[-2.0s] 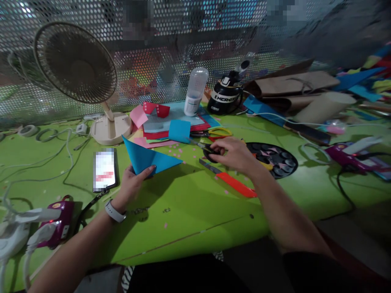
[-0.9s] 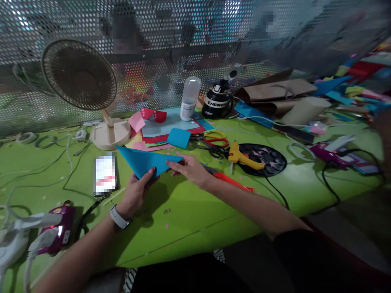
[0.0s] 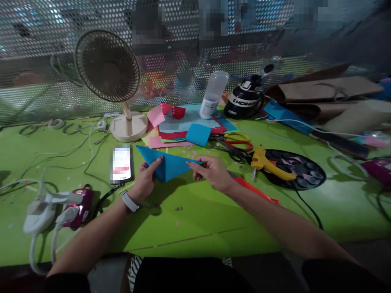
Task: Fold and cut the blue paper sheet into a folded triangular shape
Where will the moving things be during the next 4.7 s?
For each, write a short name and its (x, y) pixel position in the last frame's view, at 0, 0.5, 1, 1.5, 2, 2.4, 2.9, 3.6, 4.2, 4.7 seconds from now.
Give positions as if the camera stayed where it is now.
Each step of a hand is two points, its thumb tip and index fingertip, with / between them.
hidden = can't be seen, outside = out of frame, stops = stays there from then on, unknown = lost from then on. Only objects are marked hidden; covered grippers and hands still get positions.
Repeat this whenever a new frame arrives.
blue folded paper triangle: (169, 165) (167, 168) (167, 166) (167, 165) (166, 165) (168, 166) (164, 169) (193, 214) (199, 205) (200, 198)
left hand: (163, 158)/(160, 157) (148, 150)/(153, 148) (148, 149)/(148, 155) (149, 151)/(149, 159) (149, 150)/(149, 154) (148, 150)/(153, 155) (149, 150)/(147, 162) (186, 178)/(186, 185) (192, 189)/(193, 191) (190, 186)/(183, 199)
right hand: (186, 164)/(193, 170) (187, 164)/(193, 171) (187, 164)/(193, 169) (186, 164)/(192, 170) (185, 167)/(191, 172) (185, 169)/(189, 174) (183, 174)/(188, 179) (181, 174)/(180, 173) (186, 168)/(188, 172) (191, 159)/(193, 163)

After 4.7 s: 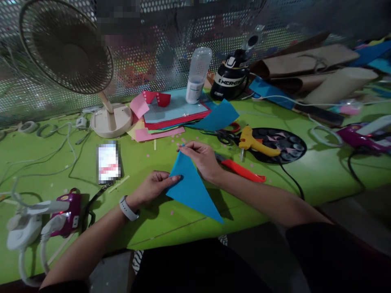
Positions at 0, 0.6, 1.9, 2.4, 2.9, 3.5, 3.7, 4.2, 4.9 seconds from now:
blue folded paper triangle: (190, 188) (186, 186) (159, 156) (160, 157) (170, 189) (169, 192) (170, 197) (168, 190) (177, 176)
left hand: (179, 177)/(174, 191) (179, 176)/(175, 188) (157, 157)/(158, 156) (154, 159)/(153, 158) (165, 183)/(163, 183) (156, 179)/(160, 174) (156, 181)/(163, 176) (172, 172)/(177, 158) (156, 197)/(166, 188)
right hand: (178, 150)/(181, 153) (179, 145)/(179, 147) (177, 155)/(181, 152) (184, 150)/(186, 151) (184, 160)/(179, 143) (200, 177)/(194, 169) (198, 171)/(197, 171) (176, 181)/(184, 180) (187, 200)/(182, 193)

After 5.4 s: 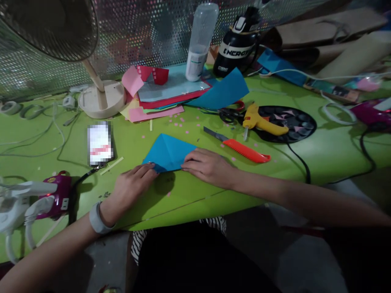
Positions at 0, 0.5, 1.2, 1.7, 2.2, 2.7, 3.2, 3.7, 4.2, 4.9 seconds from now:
left hand: (154, 179)/(157, 178) (154, 170)/(152, 171) (188, 196)/(179, 162) (170, 166)/(168, 163) (167, 163)/(162, 167) (165, 164)/(161, 166) (167, 163)/(160, 166) (165, 164)/(161, 167) (157, 166)/(149, 170) (140, 167)/(135, 166)
right hand: (184, 170)/(181, 169) (181, 162)/(188, 162) (182, 162)/(188, 163) (182, 161)/(187, 161) (183, 163)/(189, 162) (182, 163)/(188, 161) (203, 154)/(212, 153) (181, 199)/(170, 164) stops

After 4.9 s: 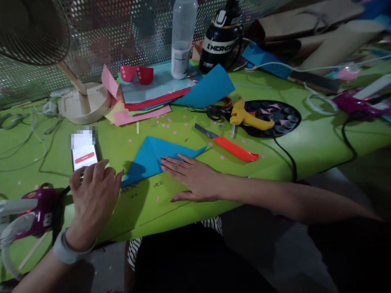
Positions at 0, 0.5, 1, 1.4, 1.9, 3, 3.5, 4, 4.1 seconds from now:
blue folded paper triangle: (153, 158) (156, 152) (159, 151) (155, 150) (157, 153) (155, 153) (155, 155) (155, 158) (154, 159)
left hand: (126, 175)/(122, 174) (183, 203)/(166, 159) (185, 203)/(170, 160) (172, 182)/(163, 162) (158, 166)/(151, 172) (154, 169)/(150, 171) (144, 172)/(142, 176) (137, 173)/(132, 180) (135, 173)/(131, 181)
right hand: (172, 203)/(159, 168) (171, 199)/(161, 168) (191, 184)/(186, 148) (175, 192)/(165, 160) (175, 193)/(164, 159) (167, 167)/(176, 162) stops

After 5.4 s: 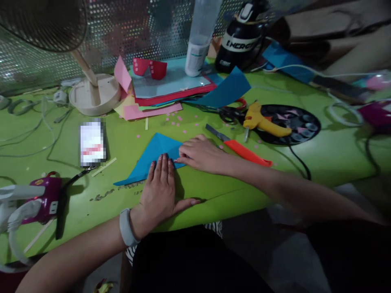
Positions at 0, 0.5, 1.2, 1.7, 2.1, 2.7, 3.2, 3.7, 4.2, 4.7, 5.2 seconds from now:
left hand: (200, 204)/(173, 161) (197, 201)/(173, 159) (195, 200)/(169, 164) (162, 211)/(137, 173) (145, 205)/(130, 171) (152, 176)/(157, 171) (157, 176)/(160, 172) (160, 175)/(159, 172) (158, 170)/(158, 171) (155, 165)/(156, 163) (173, 181)/(171, 161)
right hand: (174, 159)/(183, 160) (181, 187)/(173, 160) (184, 205)/(171, 167) (192, 195)/(182, 156) (198, 172)/(190, 152) (179, 171)/(178, 165) (180, 169)/(172, 168) (179, 167)/(173, 165) (175, 166)/(176, 165) (174, 159)/(178, 159) (175, 159)/(179, 158)

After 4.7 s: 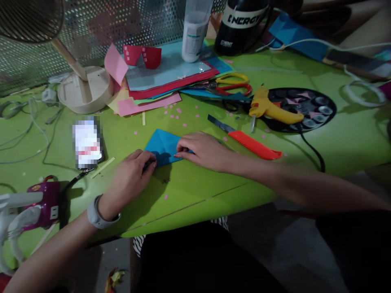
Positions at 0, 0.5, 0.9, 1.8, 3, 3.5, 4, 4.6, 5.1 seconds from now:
blue folded paper triangle: (163, 146) (163, 145) (163, 145) (163, 142) (163, 154) (167, 155) (163, 146) (166, 155) (167, 145)
left hand: (155, 163)/(156, 161) (175, 179)/(172, 158) (182, 188)/(173, 156) (177, 186)/(173, 155) (151, 213)/(132, 173) (162, 200)/(155, 164) (167, 204)/(159, 165) (143, 213)/(135, 174) (175, 163)/(168, 172)
right hand: (175, 156)/(179, 155) (176, 156)/(180, 154) (179, 153)/(188, 154) (169, 187)/(165, 151) (199, 186)/(194, 147) (198, 186)/(193, 148) (168, 205)/(159, 160) (193, 165)/(194, 146) (173, 164)/(181, 162)

